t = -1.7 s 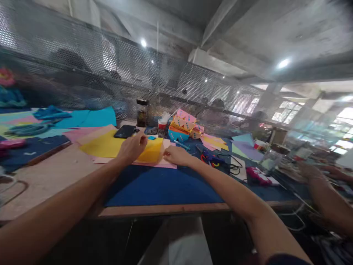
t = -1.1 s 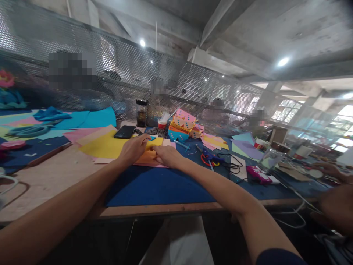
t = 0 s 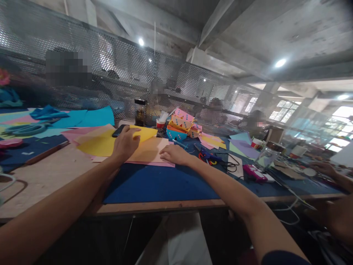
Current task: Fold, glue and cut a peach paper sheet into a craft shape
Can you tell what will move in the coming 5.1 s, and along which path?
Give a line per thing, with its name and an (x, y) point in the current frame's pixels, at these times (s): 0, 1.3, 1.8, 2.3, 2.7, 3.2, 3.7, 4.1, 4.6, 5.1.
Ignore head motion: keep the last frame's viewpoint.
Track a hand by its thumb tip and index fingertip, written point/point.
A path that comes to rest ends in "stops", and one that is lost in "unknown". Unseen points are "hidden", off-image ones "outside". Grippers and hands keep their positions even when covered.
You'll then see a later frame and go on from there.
peach paper sheet: (147, 151) (147, 151) (156, 154) (155, 158) (154, 156) (154, 156) (158, 155) (138, 158) (137, 159) (131, 157)
large yellow paper sheet: (110, 142) (111, 144) (110, 144) (112, 144) (113, 144) (113, 145) (113, 145) (117, 145) stops
left hand: (138, 136)/(140, 130) (146, 155)/(149, 146) (147, 154)/(150, 148) (153, 154)/(154, 147) (154, 155)/(155, 147) (155, 150)/(155, 143) (158, 149)/(159, 147) (166, 167)/(169, 158) (165, 166)/(168, 160) (164, 168)/(167, 162)
right hand: (161, 158)/(160, 155) (172, 158)/(165, 152) (167, 148)/(167, 148) (164, 147)/(164, 149) (163, 145)/(165, 147) (163, 149)/(162, 148) (163, 147)/(164, 147) (163, 148)/(164, 146) (166, 149)/(167, 150) (164, 143)/(164, 142)

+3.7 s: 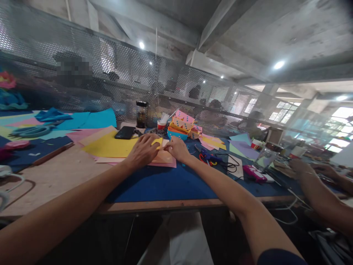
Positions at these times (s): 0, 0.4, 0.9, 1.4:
peach paper sheet: (160, 155) (142, 159) (141, 160) (134, 158)
left hand: (159, 150)/(160, 148) (168, 167)/(170, 159) (166, 167)/(169, 161) (165, 169)/(168, 162)

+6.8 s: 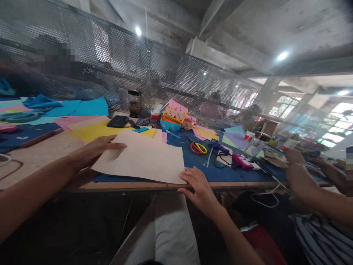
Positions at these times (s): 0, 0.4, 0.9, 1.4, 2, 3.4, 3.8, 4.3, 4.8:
peach paper sheet: (143, 158) (143, 158) (142, 158) (148, 155) (144, 153) (136, 153) (135, 154) (136, 154) (138, 151)
left hand: (126, 139)/(129, 141) (130, 138)/(127, 133) (150, 174)/(150, 176) (151, 167)/(152, 148) unknown
right hand: (180, 190)/(180, 177) (182, 178)/(179, 178) (178, 176)/(178, 167) (184, 169)/(182, 168) (190, 165)/(187, 163) (190, 162)/(190, 163) stops

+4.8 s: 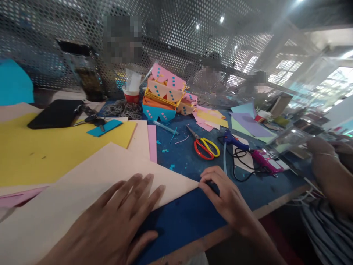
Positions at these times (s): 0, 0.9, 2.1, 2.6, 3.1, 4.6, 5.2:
peach paper sheet: (97, 188) (90, 192) (107, 177) (114, 171) (103, 178) (100, 183) (97, 184)

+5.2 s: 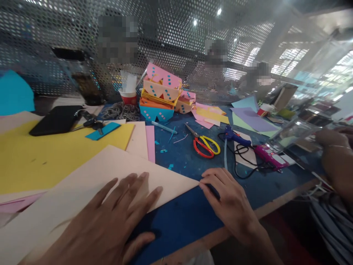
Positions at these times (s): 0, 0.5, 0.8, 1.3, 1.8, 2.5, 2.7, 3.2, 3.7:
peach paper sheet: (94, 188) (90, 192) (91, 191) (101, 184) (100, 184) (101, 183) (104, 182) (105, 184) (88, 199)
left hand: (149, 227)/(161, 192) (150, 228)/(160, 192) (151, 228)/(162, 192) (151, 247)/(167, 202) (151, 247)/(166, 202) (150, 248)/(166, 203) (150, 247)/(166, 203) (155, 256)/(170, 203) (157, 262)/(172, 205)
right hand: (205, 183)/(202, 185) (205, 183)/(202, 186) (205, 184)/(202, 187) (205, 183)/(202, 186) (201, 197)/(195, 184) (184, 227)/(178, 200) (196, 213)/(190, 194) (208, 198)/(201, 186) (207, 198)/(199, 186)

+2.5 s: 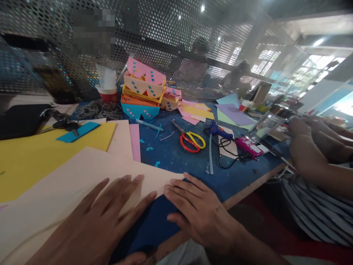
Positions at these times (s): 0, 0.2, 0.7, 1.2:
peach paper sheet: (77, 188) (80, 186) (81, 187) (61, 206)
left hand: (138, 245)/(152, 199) (138, 244)/(153, 200) (143, 251)/(156, 199) (144, 256)/(157, 200)
right hand: (170, 218)/(164, 194) (182, 204)/(176, 187) (193, 189)/(186, 179) (192, 189)/(184, 179)

